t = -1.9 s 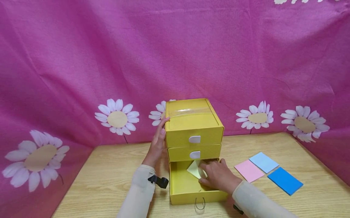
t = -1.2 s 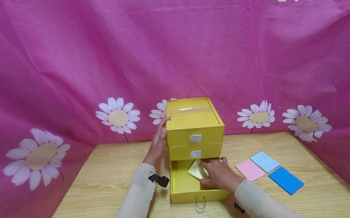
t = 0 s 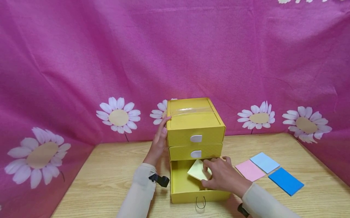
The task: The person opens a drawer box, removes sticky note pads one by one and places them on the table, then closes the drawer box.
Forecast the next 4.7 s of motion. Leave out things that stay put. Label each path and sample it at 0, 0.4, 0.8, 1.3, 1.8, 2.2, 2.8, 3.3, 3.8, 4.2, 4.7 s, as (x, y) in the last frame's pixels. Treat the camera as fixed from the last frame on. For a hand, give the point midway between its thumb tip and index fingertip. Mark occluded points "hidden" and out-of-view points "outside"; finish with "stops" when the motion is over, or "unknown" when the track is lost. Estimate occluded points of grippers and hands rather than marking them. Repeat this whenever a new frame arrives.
pale yellow sticky note pad: (199, 171) (202, 170) (206, 171) (209, 171) (214, 172) (219, 172) (230, 174) (239, 176) (249, 180) (257, 183) (264, 186)
right hand: (206, 174) (209, 174) (212, 174) (215, 175) (218, 176) (224, 177) (234, 178) (243, 181) (253, 185) (260, 188) (266, 191)

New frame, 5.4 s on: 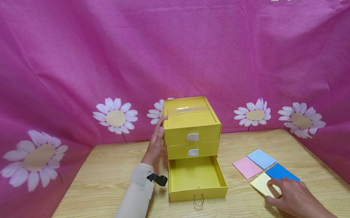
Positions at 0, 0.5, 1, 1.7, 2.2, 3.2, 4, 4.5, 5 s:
right hand: (265, 189) (265, 190) (267, 192) (265, 190) (265, 190) (246, 184) (232, 192) (221, 198) (208, 202)

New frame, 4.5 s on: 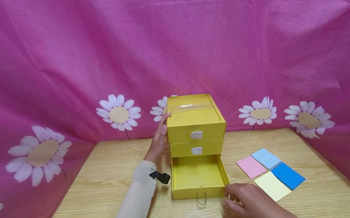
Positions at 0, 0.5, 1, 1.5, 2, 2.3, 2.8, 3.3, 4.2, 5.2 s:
yellow drawer with black loop handle: (200, 179) (200, 179) (200, 179) (200, 179) (200, 179) (199, 177) (199, 175) (198, 171) (197, 167) (195, 163)
right hand: (224, 198) (211, 201) (207, 205) (205, 205) (206, 203) (204, 201) (203, 194) (203, 186) (201, 177) (200, 171)

